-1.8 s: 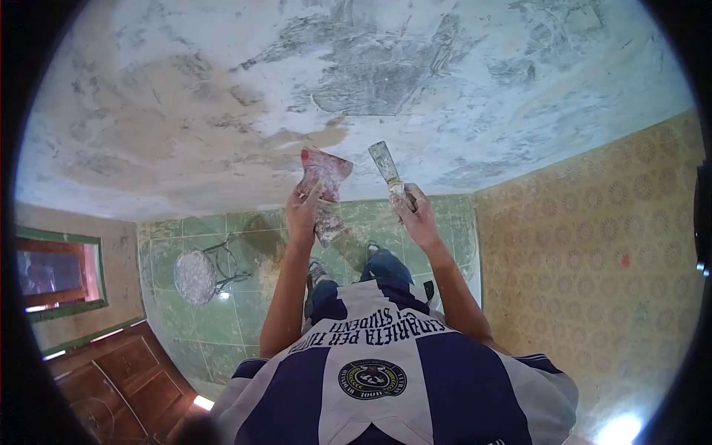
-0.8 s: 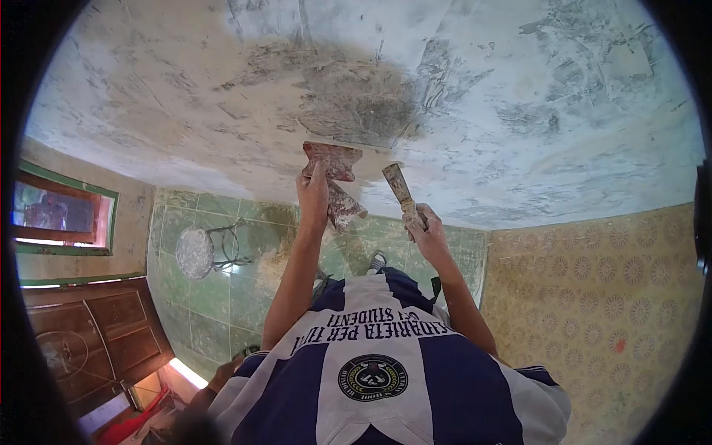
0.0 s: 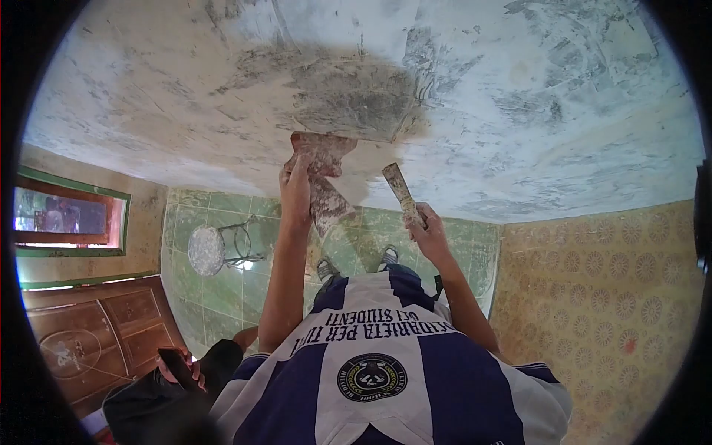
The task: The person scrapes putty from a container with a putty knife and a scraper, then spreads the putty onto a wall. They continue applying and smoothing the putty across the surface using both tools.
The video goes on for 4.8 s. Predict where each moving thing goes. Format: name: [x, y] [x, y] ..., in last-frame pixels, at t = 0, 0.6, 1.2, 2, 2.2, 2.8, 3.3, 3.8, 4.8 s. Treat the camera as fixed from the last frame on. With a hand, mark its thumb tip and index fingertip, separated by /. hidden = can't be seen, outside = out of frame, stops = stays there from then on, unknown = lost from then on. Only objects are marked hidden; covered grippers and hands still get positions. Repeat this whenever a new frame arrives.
red plastic scraper: [323, 152] [325, 152] [301, 181] [283, 198] [283, 199] [286, 205] [284, 206] [275, 204] [262, 211]
narrow metal putty knife: [405, 200] [397, 200] [377, 196] [350, 190] [347, 191] [340, 201] [336, 202] [333, 198] [308, 210]
putty-crusted flexible plastic sheet: [328, 206] [329, 208] [297, 256] [277, 263] [277, 264] [274, 269] [273, 271] [265, 272] [256, 277]
left hand: [310, 153]/[325, 152] [314, 153]/[328, 154] [305, 205]/[310, 202] [278, 217]/[282, 210] [277, 219]/[281, 213] [281, 224]/[283, 217] [280, 223]/[283, 221] [268, 223]/[271, 215] [259, 229]/[262, 223]
right hand: [409, 220]/[409, 212] [401, 222]/[401, 214] [389, 212]/[384, 210] [360, 203]/[360, 199] [356, 205]/[356, 199] [352, 215]/[350, 209] [349, 216]/[348, 208] [344, 212]/[344, 208] [321, 223]/[320, 217]

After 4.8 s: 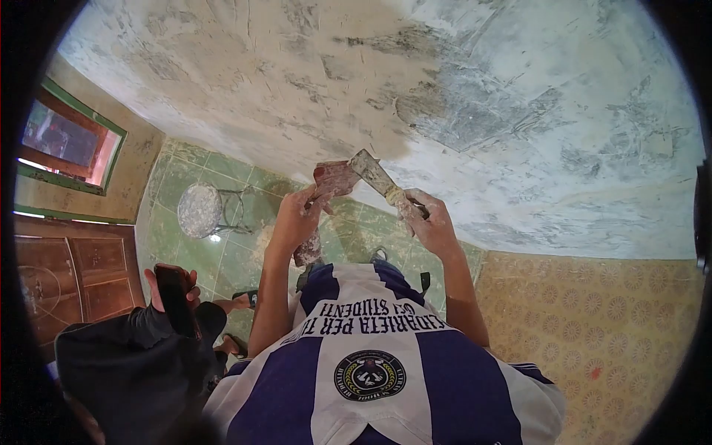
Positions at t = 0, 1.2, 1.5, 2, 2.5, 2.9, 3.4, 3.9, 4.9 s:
red plastic scraper: [335, 179] [420, 153] [449, 142] [447, 146] [482, 154] [480, 140] [419, 160] [423, 187] [476, 194]
narrow metal putty knife: [389, 190] [464, 205] [470, 212] [483, 216] [491, 217] [467, 235] [498, 198] [476, 186] [469, 195]
putty-crusted flexible plastic sheet: [307, 248] [391, 205] [440, 188] [427, 198] [456, 213] [462, 213] [487, 217] [468, 205] [473, 220]
left hand: [327, 197]/[328, 192] [405, 154]/[411, 157] [445, 132]/[444, 143] [433, 139]/[440, 148] [469, 151]/[471, 156] [465, 156]/[467, 153] [402, 164]/[404, 161] [414, 174]/[414, 169] [456, 184]/[460, 193]
right hand: [403, 206]/[398, 200] [468, 221]/[462, 216] [472, 228]/[466, 223] [486, 233]/[479, 229] [493, 233]/[486, 228] [472, 229]/[457, 223] [482, 232]/[479, 220] [466, 223]/[462, 209] [474, 239]/[470, 220]

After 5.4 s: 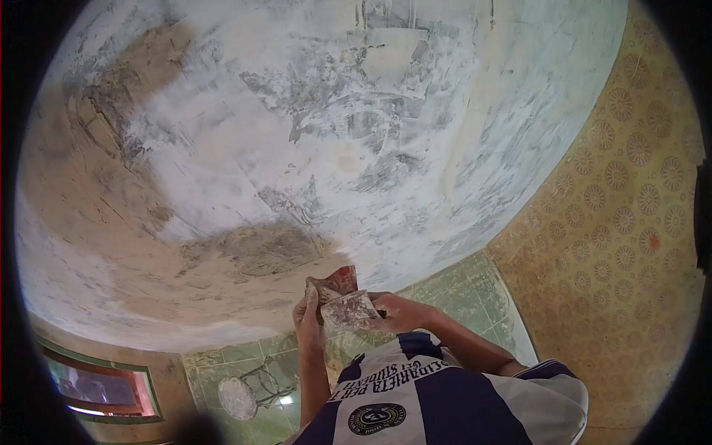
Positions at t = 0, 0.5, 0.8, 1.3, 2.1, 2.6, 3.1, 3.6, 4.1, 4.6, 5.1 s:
red plastic scraper: [337, 284] [326, 284] [339, 289] [330, 295] [296, 314] [295, 318] [297, 320] [295, 322] [287, 328] [282, 330] [276, 334]
narrow metal putty knife: [334, 297] [329, 298] [328, 298] [301, 307] [295, 330] [295, 333] [296, 335] [294, 335] [285, 341] [281, 343] [277, 347]
putty-crusted flexible plastic sheet: [350, 311] [351, 311] [347, 314] [332, 319] [367, 264] [393, 232] [424, 190] [382, 195] [374, 166] [357, 174] [361, 175]
left hand: [313, 293]/[324, 292] [302, 291]/[313, 292] [312, 299]/[322, 295] [301, 305]/[317, 302] [270, 323]/[278, 317] [269, 326]/[277, 319] [272, 327]/[279, 321] [268, 328]/[274, 322] [263, 334]/[271, 330] [258, 337]/[266, 330] [253, 339]/[262, 335]
right hand: [365, 324]/[353, 316] [367, 323]/[361, 318] [360, 328]/[352, 320] [344, 332]/[342, 325] [372, 272]/[369, 250] [394, 249]/[391, 245] [412, 214]/[416, 204] [373, 220]/[379, 201] [380, 177]/[386, 156] [359, 179]/[367, 157] [365, 186]/[388, 149]

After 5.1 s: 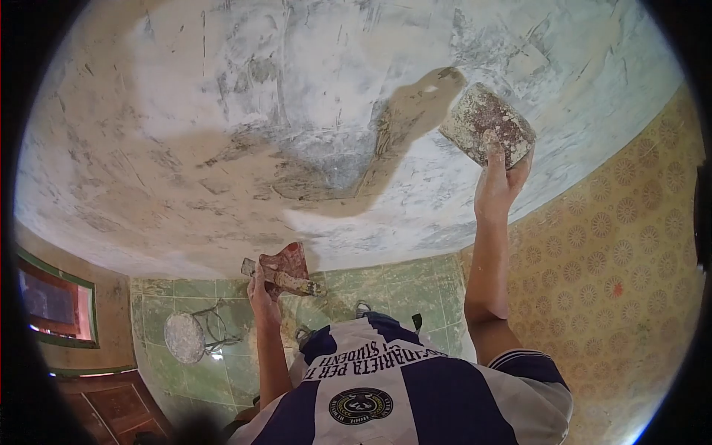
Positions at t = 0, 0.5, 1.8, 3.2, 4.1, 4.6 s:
putty-crusted flexible plastic sheet: [487, 127] [478, 140] [492, 75] [460, 182] [475, 169] [503, 106]
right hand: [494, 135]/[511, 119] [500, 132]/[508, 105] [486, 91]/[488, 70] [452, 187]/[456, 172] [469, 176]/[473, 156] [493, 118]/[498, 98]

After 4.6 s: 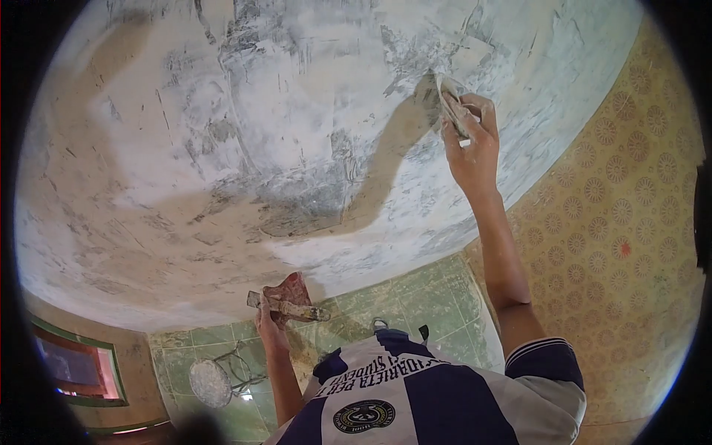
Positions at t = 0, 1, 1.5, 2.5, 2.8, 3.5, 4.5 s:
red plastic scraper: [287, 294] [296, 300] [304, 343] [387, 345] [388, 356] [399, 336] [377, 344]
narrow metal putty knife: [288, 308] [295, 313] [307, 356] [386, 359] [391, 368] [395, 349] [372, 356]
putty-crusted flexible plastic sheet: [454, 107] [425, 273] [413, 292] [492, 301] [491, 314] [498, 333] [477, 342]
left hand: [263, 298]/[270, 294] [270, 302]/[277, 299] [281, 349]/[293, 347] [361, 352]/[370, 348] [365, 362]/[373, 361] [373, 336]/[379, 331] [352, 342]/[361, 341]
right hand: [447, 121]/[447, 101] [416, 279]/[421, 266] [405, 303]/[408, 282] [483, 318]/[490, 295] [486, 328]/[491, 308] [490, 342]/[495, 326] [471, 351]/[475, 334]

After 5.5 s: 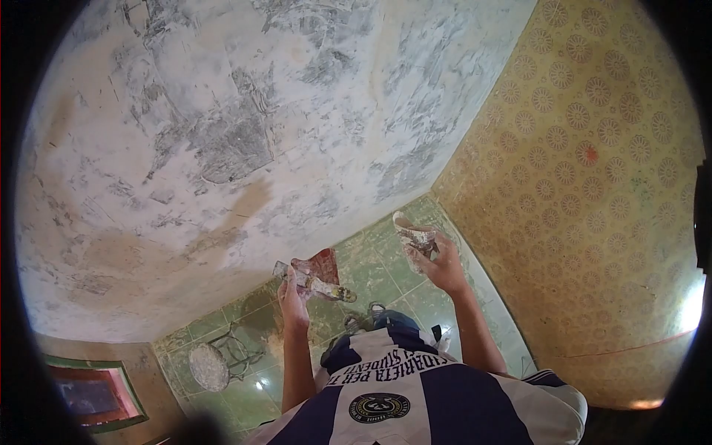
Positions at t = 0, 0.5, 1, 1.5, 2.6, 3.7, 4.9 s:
red plastic scraper: [316, 270] [315, 273] [334, 253] [364, 243] [387, 241] [411, 235] [337, 182]
narrow metal putty knife: [315, 285] [314, 286] [333, 269] [366, 256] [389, 255] [411, 249] [313, 189]
putty-crusted flexible plastic sheet: [416, 239] [419, 234] [453, 214] [479, 194] [499, 195] [481, 199] [312, 155]
left hand: [289, 269]/[298, 274] [289, 274]/[299, 273] [307, 257]/[315, 254] [342, 245]/[347, 242] [367, 244]/[371, 242] [392, 236]/[398, 237] [305, 177]/[314, 188]
right hand: [411, 249]/[412, 231] [414, 248]/[415, 231] [449, 225]/[448, 211] [477, 206]/[474, 192] [496, 206]/[495, 194] [480, 206]/[480, 192] [361, 167]/[348, 166]

